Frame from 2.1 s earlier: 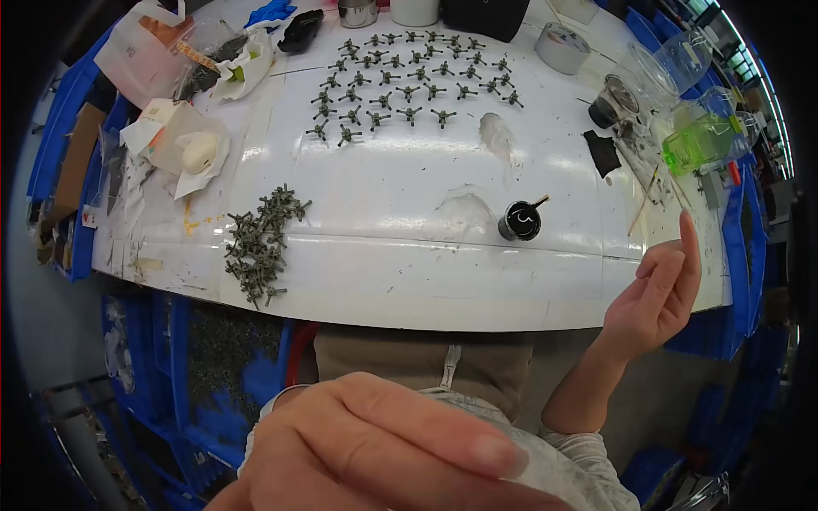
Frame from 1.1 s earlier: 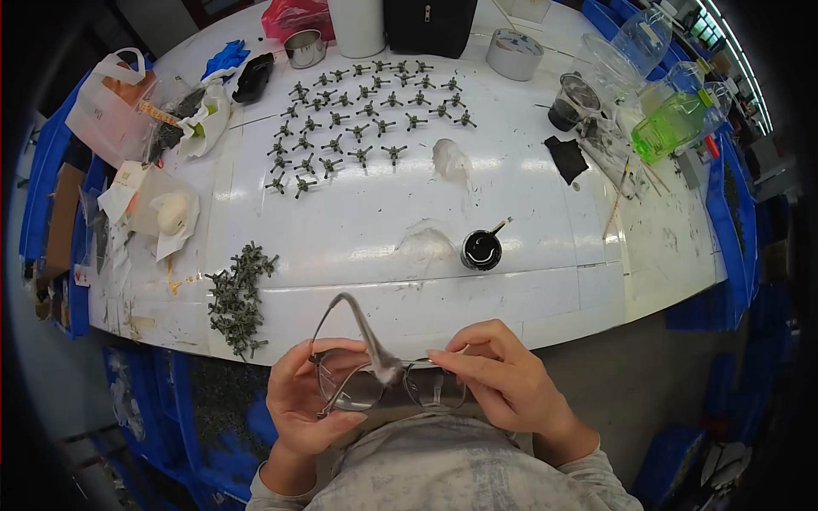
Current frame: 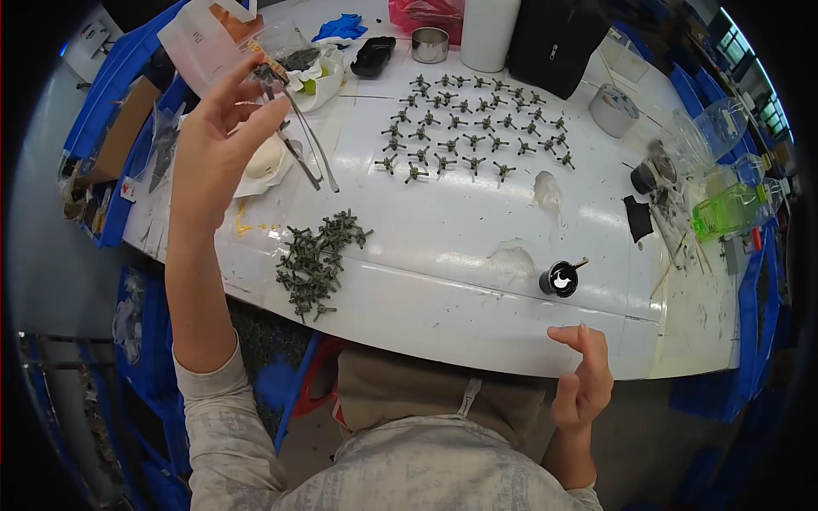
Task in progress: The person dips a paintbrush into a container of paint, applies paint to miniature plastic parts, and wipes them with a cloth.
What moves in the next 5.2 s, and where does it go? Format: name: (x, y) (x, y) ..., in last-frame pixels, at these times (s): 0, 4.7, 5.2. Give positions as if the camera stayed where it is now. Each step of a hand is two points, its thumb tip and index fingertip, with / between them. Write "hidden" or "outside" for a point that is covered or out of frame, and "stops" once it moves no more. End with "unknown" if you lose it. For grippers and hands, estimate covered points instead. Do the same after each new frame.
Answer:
thin-framed eyeglasses: (284, 115) (320, 113) (320, 113)

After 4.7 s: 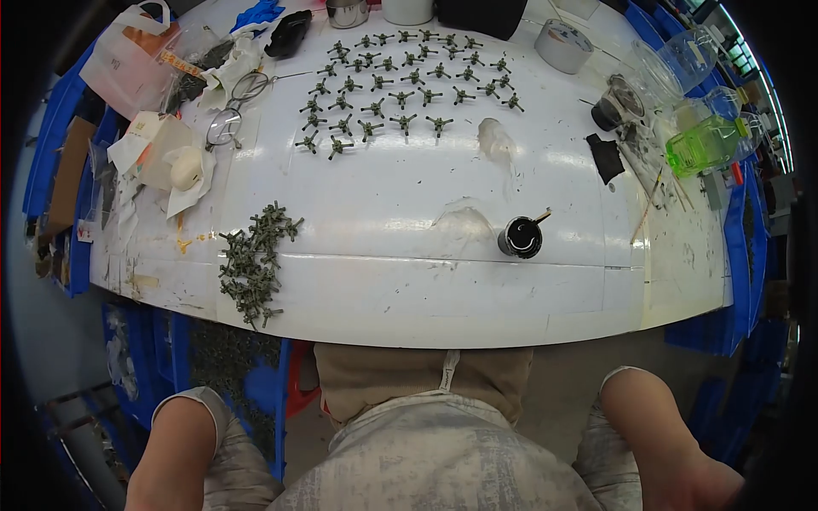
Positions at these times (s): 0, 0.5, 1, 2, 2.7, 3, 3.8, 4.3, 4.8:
thin wooden-handled paintbrush: (645, 208) (645, 208) (645, 208) (645, 208) (685, 221) (720, 131) (666, 89) (677, 143) (683, 100)

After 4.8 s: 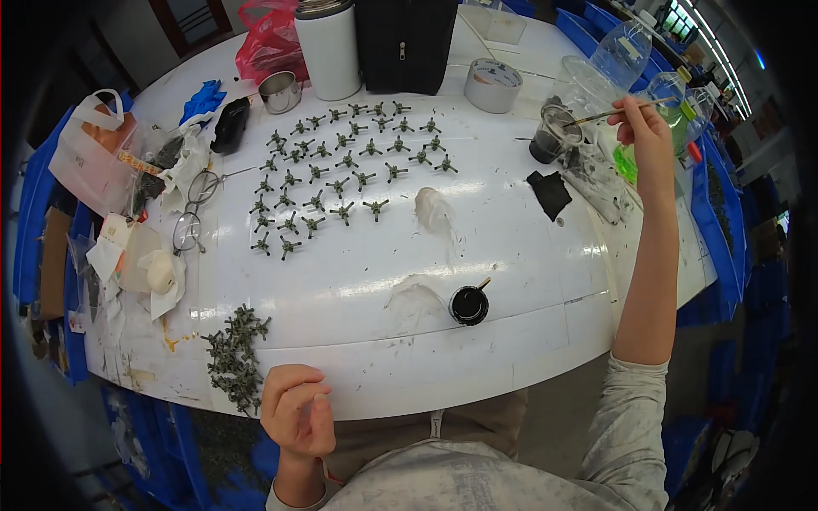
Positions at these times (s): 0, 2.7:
thin wooden-handled paintbrush: (619, 111) (640, 121)
right hand: (633, 99)/(618, 105) (655, 112)/(642, 116)

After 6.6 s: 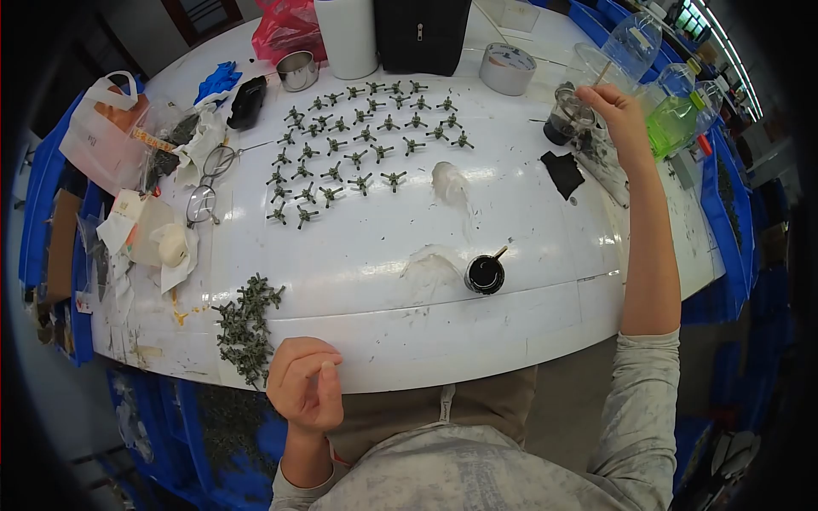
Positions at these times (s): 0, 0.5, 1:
thin wooden-handled paintbrush: (593, 87) (645, 121) (635, 135)
right hand: (596, 85)/(591, 89) (662, 114)/(652, 114) (645, 129)/(635, 129)

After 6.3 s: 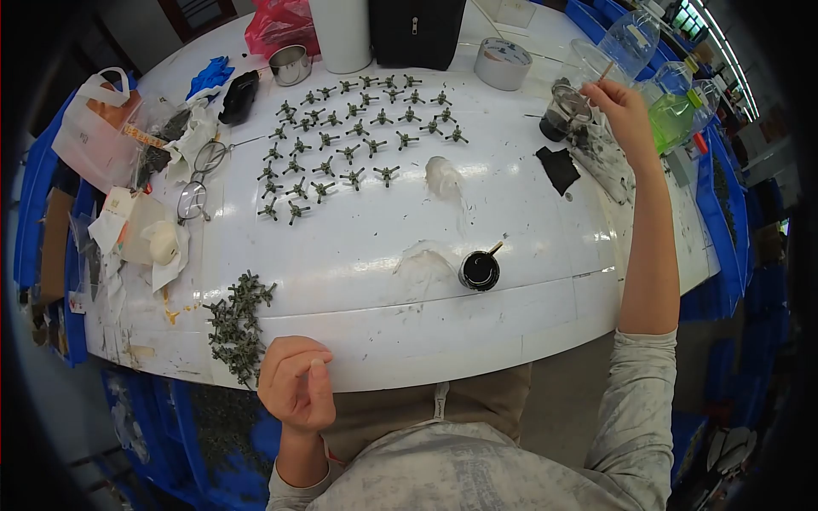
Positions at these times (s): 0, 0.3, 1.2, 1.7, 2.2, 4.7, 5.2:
thin wooden-handled paintbrush: (597, 84) (634, 96) (655, 134) (593, 99) (655, 106) (660, 241) (673, 281)
right hand: (587, 91)/(584, 99) (653, 89)/(640, 91) (672, 130)/(660, 129) (599, 90)/(590, 96) (672, 103)/(658, 102) (707, 221)/(691, 221) (723, 257)/(708, 260)

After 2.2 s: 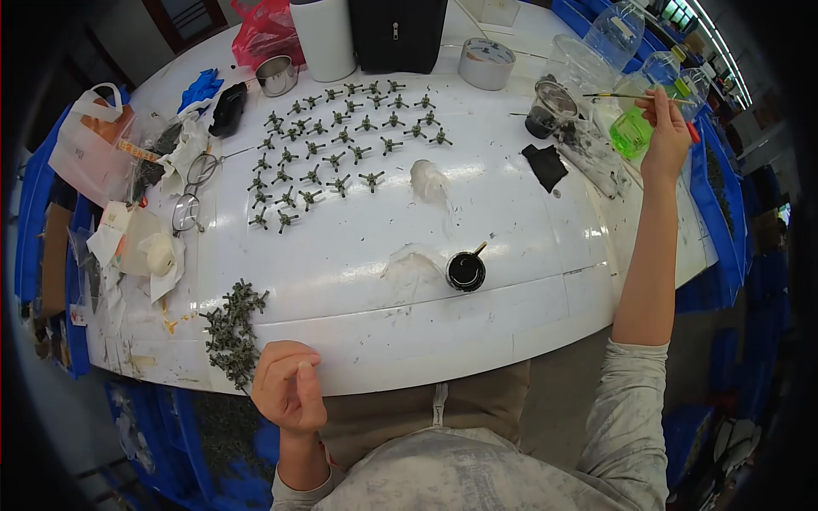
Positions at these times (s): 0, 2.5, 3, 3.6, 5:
thin wooden-handled paintbrush: (640, 97) (647, 233) (662, 274) (625, 318) (619, 304)
right hand: (657, 92)/(644, 93) (695, 210)/(678, 211) (714, 246)/(697, 250) (675, 281)/(652, 294) (625, 284)/(606, 298)

